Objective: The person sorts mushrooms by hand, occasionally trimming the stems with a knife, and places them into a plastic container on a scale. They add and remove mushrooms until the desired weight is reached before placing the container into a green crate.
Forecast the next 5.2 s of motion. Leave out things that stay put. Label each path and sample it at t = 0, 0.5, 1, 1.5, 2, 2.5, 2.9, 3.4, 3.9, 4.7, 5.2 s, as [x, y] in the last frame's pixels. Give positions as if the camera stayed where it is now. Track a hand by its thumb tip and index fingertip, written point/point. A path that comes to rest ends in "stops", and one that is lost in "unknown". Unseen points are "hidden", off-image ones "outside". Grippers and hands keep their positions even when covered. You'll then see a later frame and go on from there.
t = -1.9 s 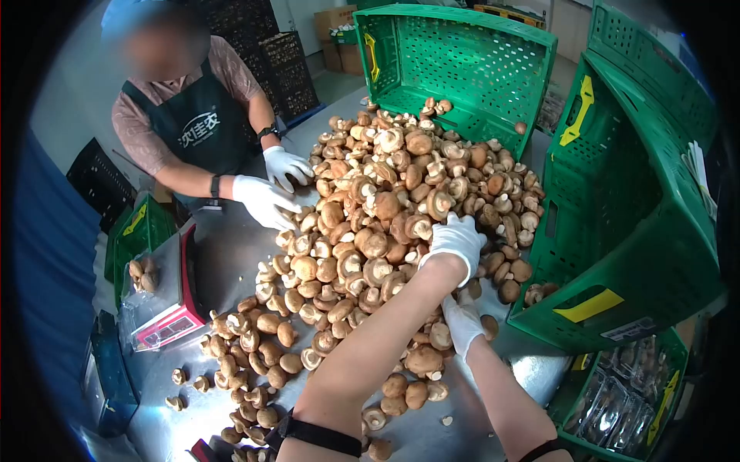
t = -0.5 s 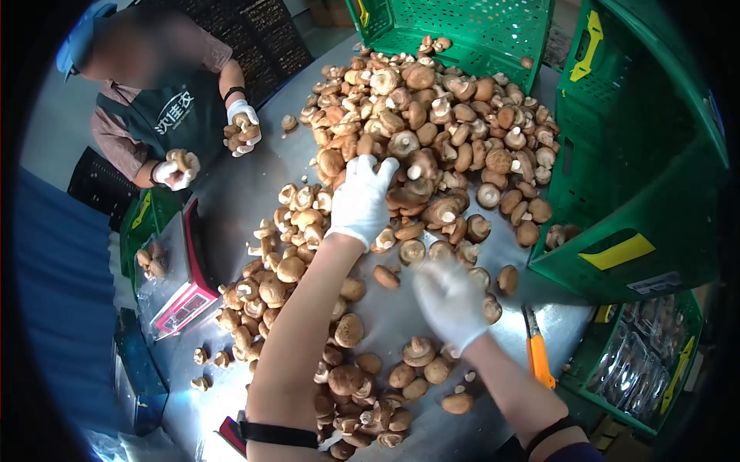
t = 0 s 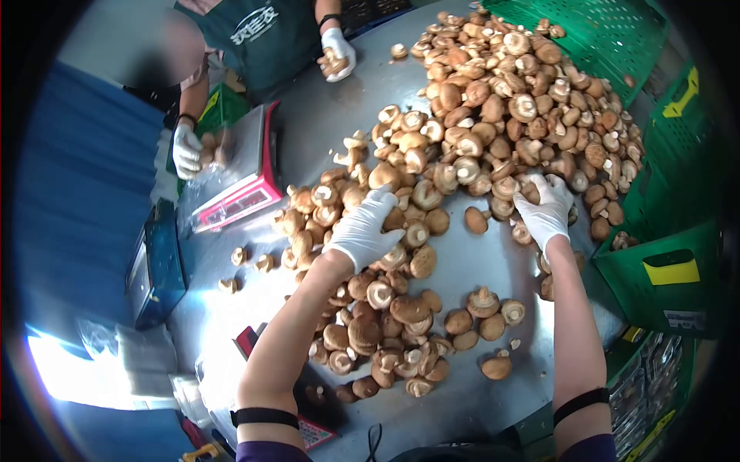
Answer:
handful of brown mushrooms: hidden hidden hidden hidden hidden [385, 377] [389, 387] [390, 401] [386, 419] [374, 431] [374, 431]
brown shiitake mushroom: hidden [320, 290] [308, 457] hidden hidden hidden hidden hidden hidden hidden hidden
left hand: [402, 225]/[397, 191] [338, 302]/[328, 278] [323, 456]/[313, 451] outside outside [390, 403]/[366, 376] [404, 421]/[384, 400] [411, 426]/[375, 397] [405, 438]/[352, 426] outside/[334, 452] outside
right hand: [516, 197]/[528, 180] [431, 284]/[431, 252] [507, 316]/[504, 300] [528, 342]/[523, 330] [532, 378]/[537, 371] [413, 379]/[423, 351] [398, 422]/[389, 406] [394, 406]/[392, 383] [395, 403]/[389, 385] outside/[342, 453] [421, 436]/[416, 434]

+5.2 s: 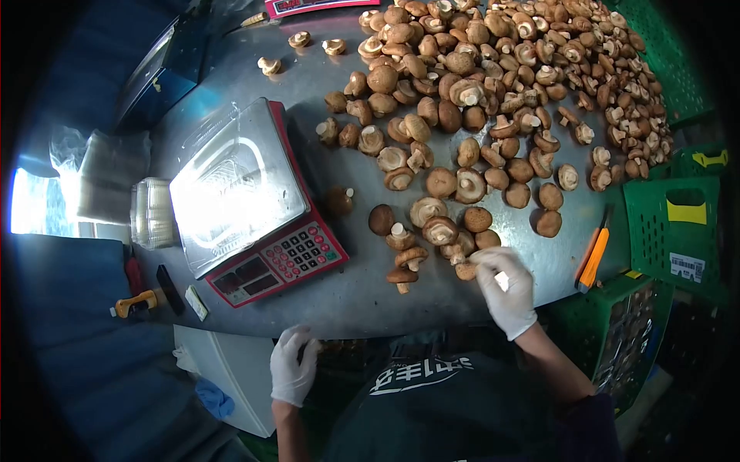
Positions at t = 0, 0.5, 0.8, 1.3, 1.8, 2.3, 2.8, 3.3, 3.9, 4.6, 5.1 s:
left hand: [314, 346]/[310, 334] [431, 281]/[433, 240] [435, 267]/[429, 225] [449, 240]/[452, 222] [438, 281]/[424, 228] [340, 330]/[342, 322] [400, 274]/[407, 254] [415, 241]/[417, 217] [395, 238]/[414, 210] [386, 316]/[364, 262] [424, 284]/[393, 227]
right hand: [481, 267]/[476, 261] [466, 240]/[471, 221] [459, 204]/[466, 169] [448, 261]/[455, 217] [436, 294]/[432, 237] [479, 167]/[481, 150] [465, 155]/[469, 136] [462, 150]/[472, 110] [471, 241]/[482, 196] [474, 268]/[473, 247] [479, 243]/[481, 235]

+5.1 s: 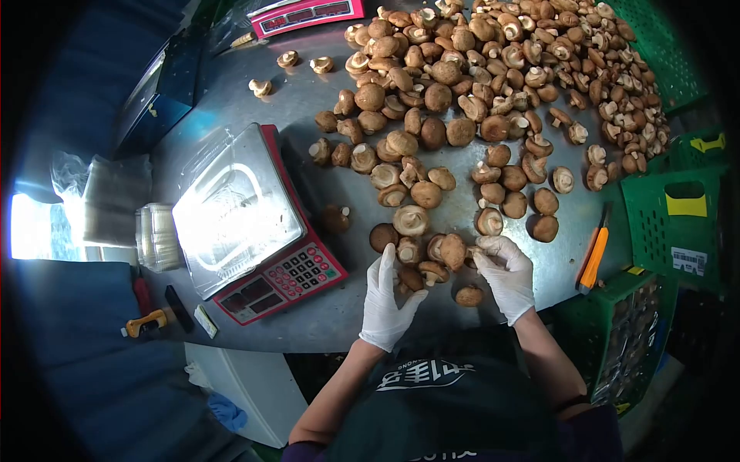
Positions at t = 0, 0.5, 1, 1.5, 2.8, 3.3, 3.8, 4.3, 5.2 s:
orange utility knife: [594, 253] [594, 253] [594, 253] [594, 253] [594, 253] [600, 239] [575, 296] [539, 306] [572, 269]
handful of brown mushrooms: [430, 254] [439, 252] [449, 249] [460, 248] [453, 253] [463, 253] stops
brown shiitake mushroom: hidden hidden hidden hidden [463, 203] [497, 218] [560, 268] [554, 272] [552, 276]
left hand: [422, 296]/[388, 244] [431, 289]/[399, 222] [443, 277]/[434, 209] [445, 264]/[460, 240] [426, 271]/[432, 233] [502, 229]/[510, 216] [552, 279]/[571, 249] [541, 285]/[566, 263] [546, 282]/[552, 248]
right hand: [474, 254]/[475, 246] [494, 237]/[496, 224] [443, 270]/[485, 217] [493, 255]/[507, 232] [464, 281]/[495, 239] [583, 252]/[605, 235] [570, 307]/[585, 291] [532, 324]/[556, 306] [566, 284]/[590, 266]

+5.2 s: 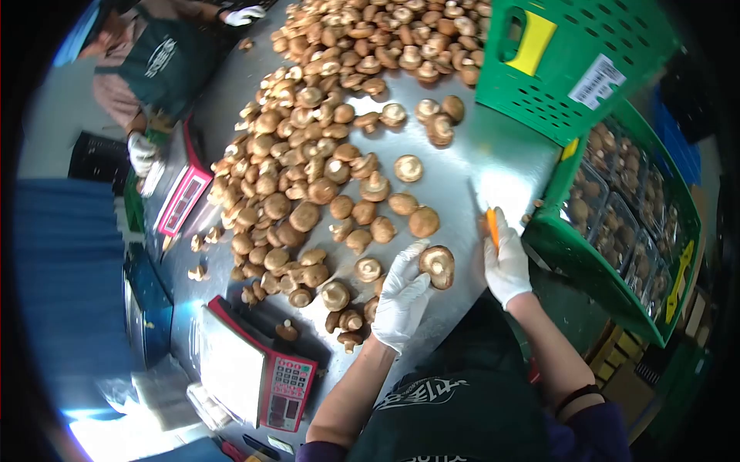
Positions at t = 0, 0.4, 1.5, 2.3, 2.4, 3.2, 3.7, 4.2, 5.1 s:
orange utility knife: [490, 222] [469, 191] [481, 211] stops
handful of brown mushrooms: [353, 303] [353, 303] [353, 309] [345, 306] [351, 313] [207, 370] [231, 387] stops
brown shiitake mushroom: [437, 267] [371, 314] hidden hidden hidden hidden hidden hidden hidden
left hand: [429, 279]/[420, 244] [348, 308]/[368, 284] [349, 444]/[338, 429] [365, 327]/[326, 295] [366, 331]/[332, 300] [220, 388]/[175, 378] [248, 400]/[212, 387] [291, 337]/[256, 316] [310, 307]/[287, 294]
right hand: [490, 242]/[499, 208] [458, 233]/[456, 201] [369, 328]/[366, 272] [336, 310]/[324, 286] [347, 325]/[332, 295] [192, 374]/[178, 353] [212, 394]/[202, 380] [323, 296]/[307, 266] [344, 271]/[325, 257]

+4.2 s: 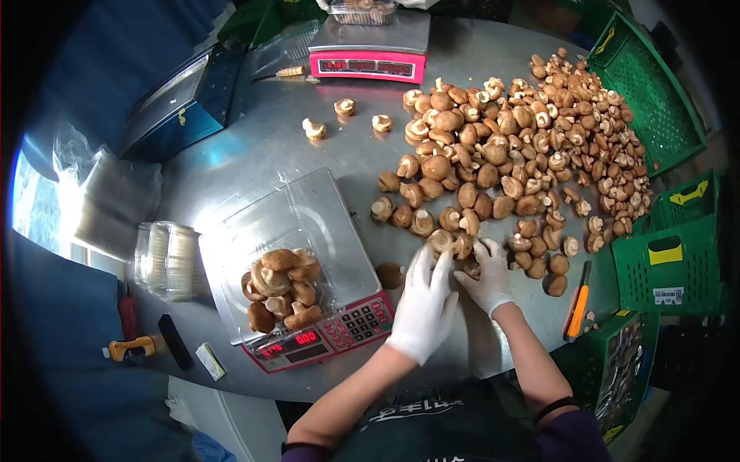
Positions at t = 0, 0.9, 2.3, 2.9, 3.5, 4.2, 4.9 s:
brown shiitake mushroom: hidden hidden [226, 296] [150, 333] [259, 315] hidden hidden
left hand: [451, 295]/[449, 252] [456, 278]/[451, 250] [266, 341]/[244, 308] [162, 336]/[145, 316] [268, 330]/[244, 299] [375, 392]/[377, 376] [233, 321]/[204, 294]
right hand: [460, 275]/[474, 242] [488, 271]/[491, 249] [384, 266]/[384, 249] [444, 276]/[446, 254] [384, 313]/[384, 280] [417, 298]/[413, 275] [355, 284]/[357, 259]

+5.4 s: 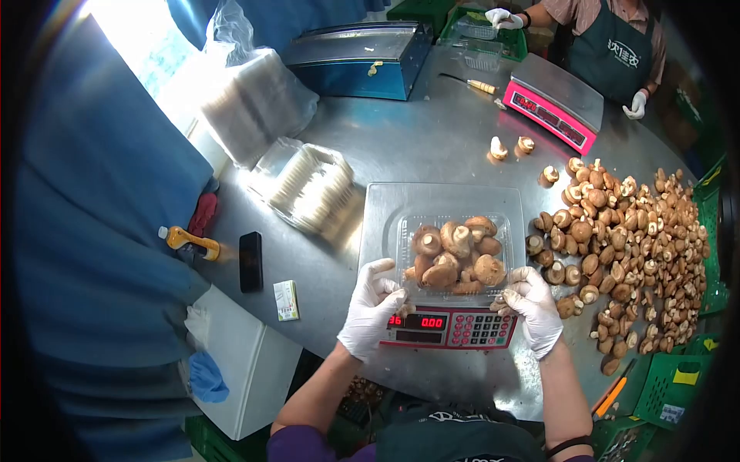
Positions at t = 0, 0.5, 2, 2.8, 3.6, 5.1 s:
clear plastic clamshell container: [454, 255] [456, 253] [609, 451] hidden hidden hidden
handful of brown mushrooms: [454, 255] [456, 253] [609, 451] hidden hidden hidden
handful of brown mushrooms: hidden hidden hidden [623, 334] [630, 314] [464, 247]
left hand: [404, 293]/[394, 263] [327, 187]/[321, 181] [411, 267]/[416, 246] [600, 357]/[631, 312] [622, 346]/[633, 292] [461, 295]/[465, 214]
right hand: [504, 292]/[506, 279] [562, 226]/[555, 220] outside [624, 335]/[643, 332] [631, 307]/[639, 307] [476, 234]/[488, 203]

